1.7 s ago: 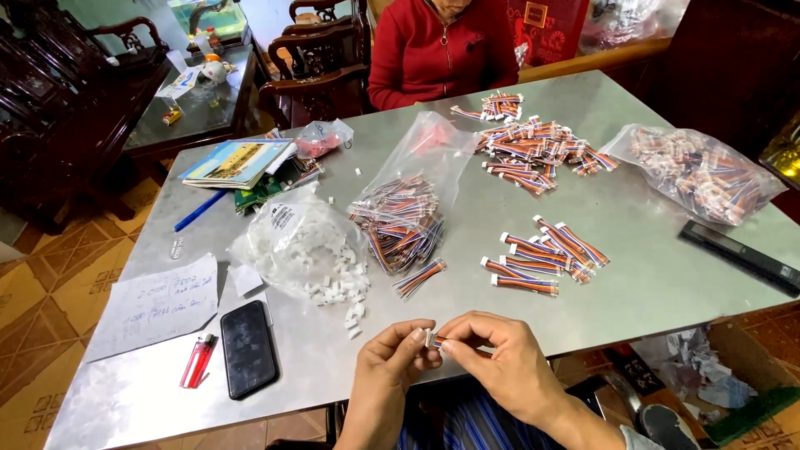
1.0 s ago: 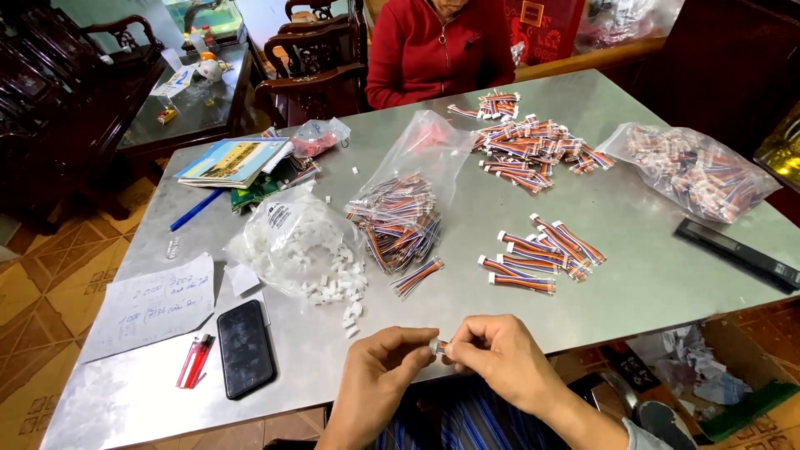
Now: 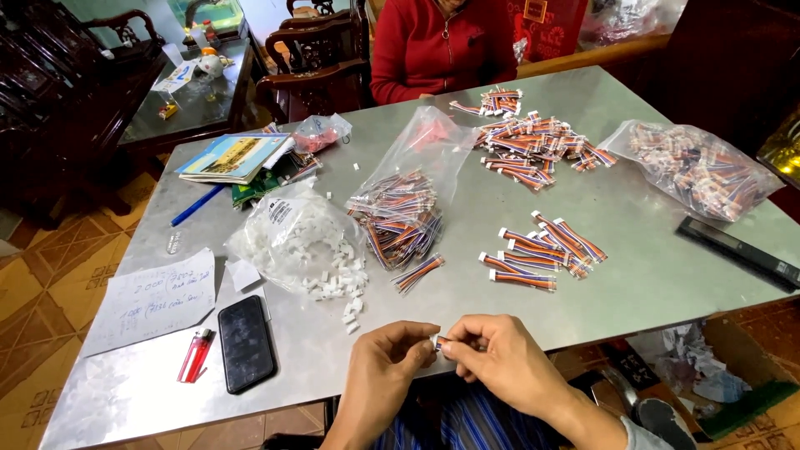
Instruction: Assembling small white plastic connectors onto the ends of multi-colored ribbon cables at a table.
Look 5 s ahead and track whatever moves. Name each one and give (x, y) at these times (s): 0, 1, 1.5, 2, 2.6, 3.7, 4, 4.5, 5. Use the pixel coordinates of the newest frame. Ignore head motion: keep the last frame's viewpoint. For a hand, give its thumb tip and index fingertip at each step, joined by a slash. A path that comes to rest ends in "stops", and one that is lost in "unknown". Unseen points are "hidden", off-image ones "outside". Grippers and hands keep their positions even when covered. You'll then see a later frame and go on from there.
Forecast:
multi-colored ribbon cable: (446, 345) hidden hidden (523, 285) stops
small white plastic connector: (436, 341) hidden hidden (493, 271) stops
multi-colored ribbon cable: (419, 274) (419, 274) (435, 293) (453, 298) (440, 321) (448, 375) (449, 375) (456, 377) (439, 341)
left hand: (432, 342)/(440, 332) (445, 334)/(440, 351) (416, 297)/(408, 298) (434, 335)/(431, 332) (441, 346)/(445, 357) (440, 341)/(434, 347) (440, 343)/(433, 348) (433, 341)/(426, 347) (386, 344)/(373, 329)
right hand: (442, 346)/(445, 359) (448, 348)/(455, 362) (479, 302)/(478, 281) (440, 323)/(450, 335) (432, 338)/(434, 348) (433, 354)/(450, 371) (432, 355)/(453, 368) (436, 357)/(453, 369) (433, 347)/(438, 355)

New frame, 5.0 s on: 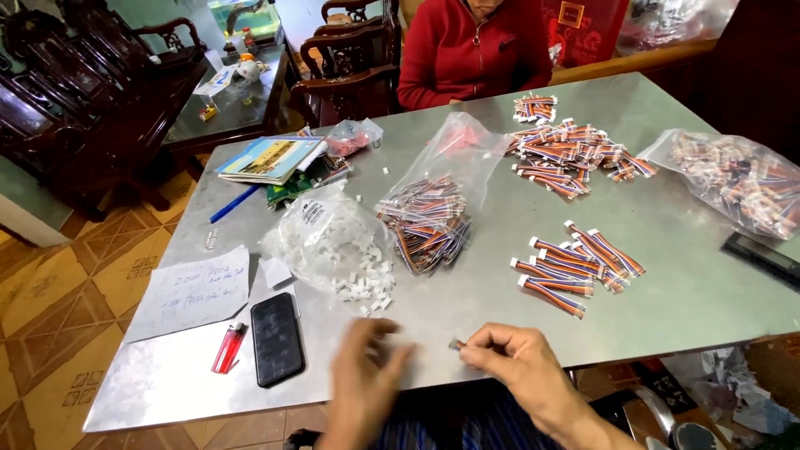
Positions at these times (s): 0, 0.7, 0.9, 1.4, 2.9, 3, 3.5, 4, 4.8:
small white plastic connector: hidden (440, 342) (446, 341) (452, 340) (454, 344) (455, 344) stops
left hand: (413, 348)/(400, 333) (447, 352)/(445, 337) (450, 343)/(449, 341) (445, 335)/(454, 329) (450, 338)/(457, 335) (451, 339)/(458, 336) (454, 357)/(462, 345) (455, 352)/(460, 346) (457, 350)/(462, 345)

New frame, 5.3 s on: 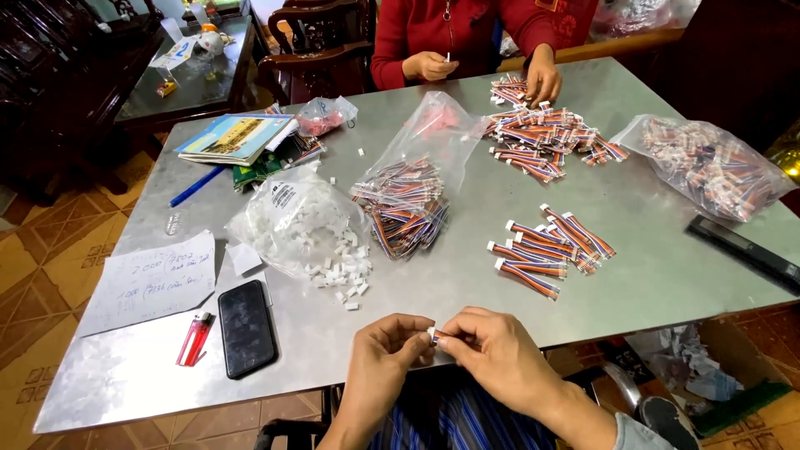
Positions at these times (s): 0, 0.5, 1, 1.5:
multi-colored ribbon cable: (446, 336) (459, 323) (471, 311) hidden
small white plastic connector: (431, 334) (442, 320) (453, 307) hidden
left hand: (430, 334)/(435, 328) (434, 328)/(436, 341) (445, 314)/(448, 312) (423, 251)/(419, 238)
right hand: (439, 342)/(438, 348) (435, 338)/(439, 355) (456, 312)/(458, 328) (511, 270)/(516, 246)

